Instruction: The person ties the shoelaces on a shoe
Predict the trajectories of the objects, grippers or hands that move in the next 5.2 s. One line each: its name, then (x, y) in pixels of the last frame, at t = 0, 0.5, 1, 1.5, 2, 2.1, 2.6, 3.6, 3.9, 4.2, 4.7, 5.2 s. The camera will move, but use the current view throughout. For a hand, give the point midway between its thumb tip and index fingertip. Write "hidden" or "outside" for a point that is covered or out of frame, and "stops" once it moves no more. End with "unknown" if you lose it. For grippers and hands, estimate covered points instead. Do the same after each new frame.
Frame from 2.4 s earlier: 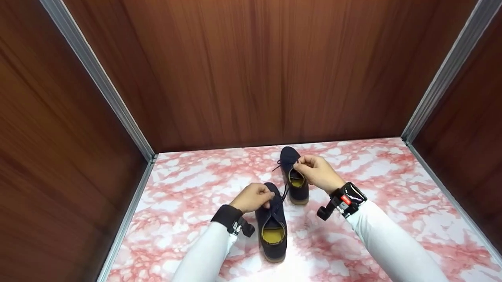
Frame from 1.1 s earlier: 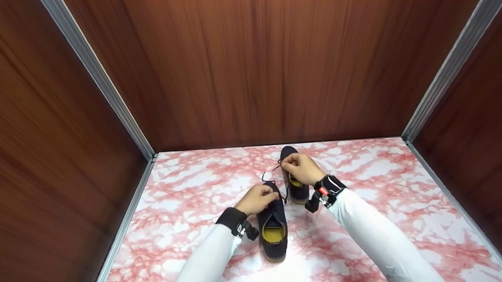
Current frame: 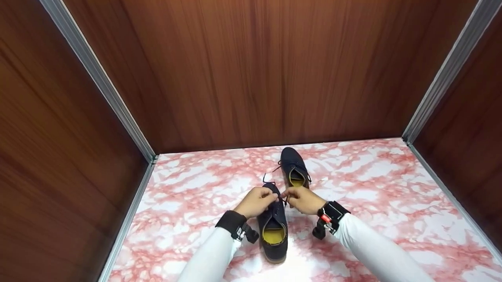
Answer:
dark navy shoelace: (278, 201) (278, 201) (278, 201) (278, 201) (279, 198) (279, 198) (277, 195) (275, 204) (274, 207) (273, 208) stops
left hand: (281, 196) (281, 196) (279, 197) (278, 196) (278, 196) (277, 195) (274, 189) (275, 191) (274, 191) (273, 192) (270, 197) (269, 201)
right hand: (289, 197) (289, 203) (295, 208) (305, 209) (312, 207) (312, 206) (310, 201) (290, 205) (283, 210) (280, 211) (280, 213) (284, 214)

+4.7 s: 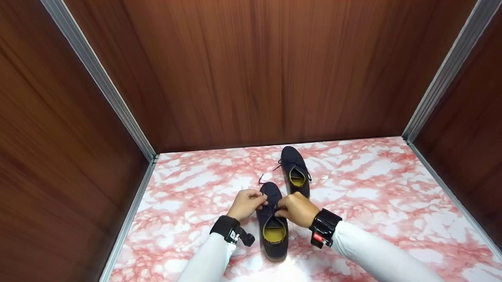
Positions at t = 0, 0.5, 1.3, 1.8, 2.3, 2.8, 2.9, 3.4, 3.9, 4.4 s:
right hand: (280, 211) (285, 212) (286, 196) (278, 198) (277, 201) (280, 202) (279, 201) (280, 183) (288, 168) (286, 174)

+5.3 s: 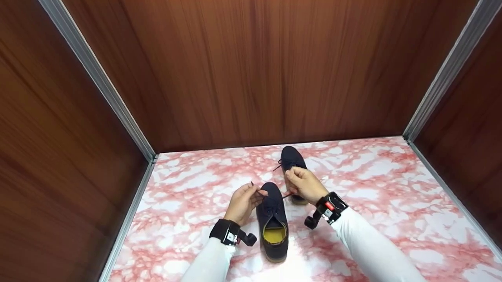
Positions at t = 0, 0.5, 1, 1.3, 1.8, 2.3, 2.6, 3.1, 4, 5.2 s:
left hand: (261, 186) (258, 187) (251, 192) (246, 196) (243, 203) (243, 204) (244, 204) (244, 205) (244, 204) (247, 197)
right hand: (292, 174) (298, 168) (313, 168) (322, 172) (330, 183) (329, 190) (330, 191) (331, 191) (331, 192) (330, 171)

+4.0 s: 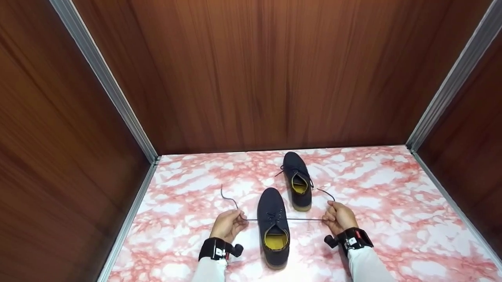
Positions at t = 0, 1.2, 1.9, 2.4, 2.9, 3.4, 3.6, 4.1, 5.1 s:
dark navy shoelace: (275, 219) (274, 217) (275, 217) (274, 217) (272, 215) (264, 214) stops
left hand: (246, 209) (249, 202) (255, 194) (258, 197) (262, 205) (258, 205) stops
right hand: (333, 199) (333, 179) (318, 174) (311, 172) (276, 159) (280, 170) (282, 182) (275, 210) (272, 215)

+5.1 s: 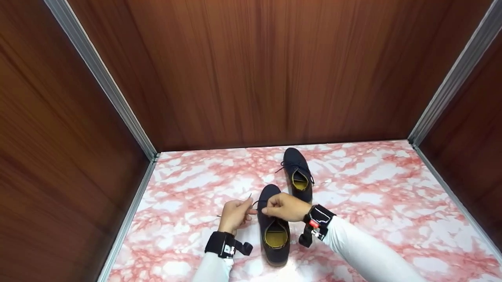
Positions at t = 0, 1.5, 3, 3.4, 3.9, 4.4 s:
dark navy shoelace: (265, 210) (268, 207) (277, 209) (279, 210) (278, 211) (276, 214)
left hand: (257, 200) (259, 200) (274, 205) (274, 199) (273, 206) (270, 208)
right hand: (272, 212) (280, 199) (285, 194) stops

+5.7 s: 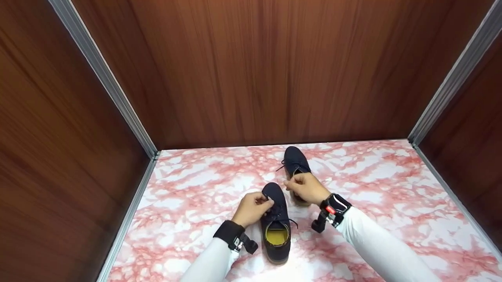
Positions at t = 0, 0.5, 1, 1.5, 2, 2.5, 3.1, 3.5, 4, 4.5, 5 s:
left hand: (275, 201) (274, 201) (272, 202) (272, 203) (272, 204) (273, 204) (275, 206) (274, 211) (275, 211) (277, 214) (270, 201)
right hand: (290, 185) (285, 212) (284, 218) (290, 210) (290, 210) (285, 206) stops

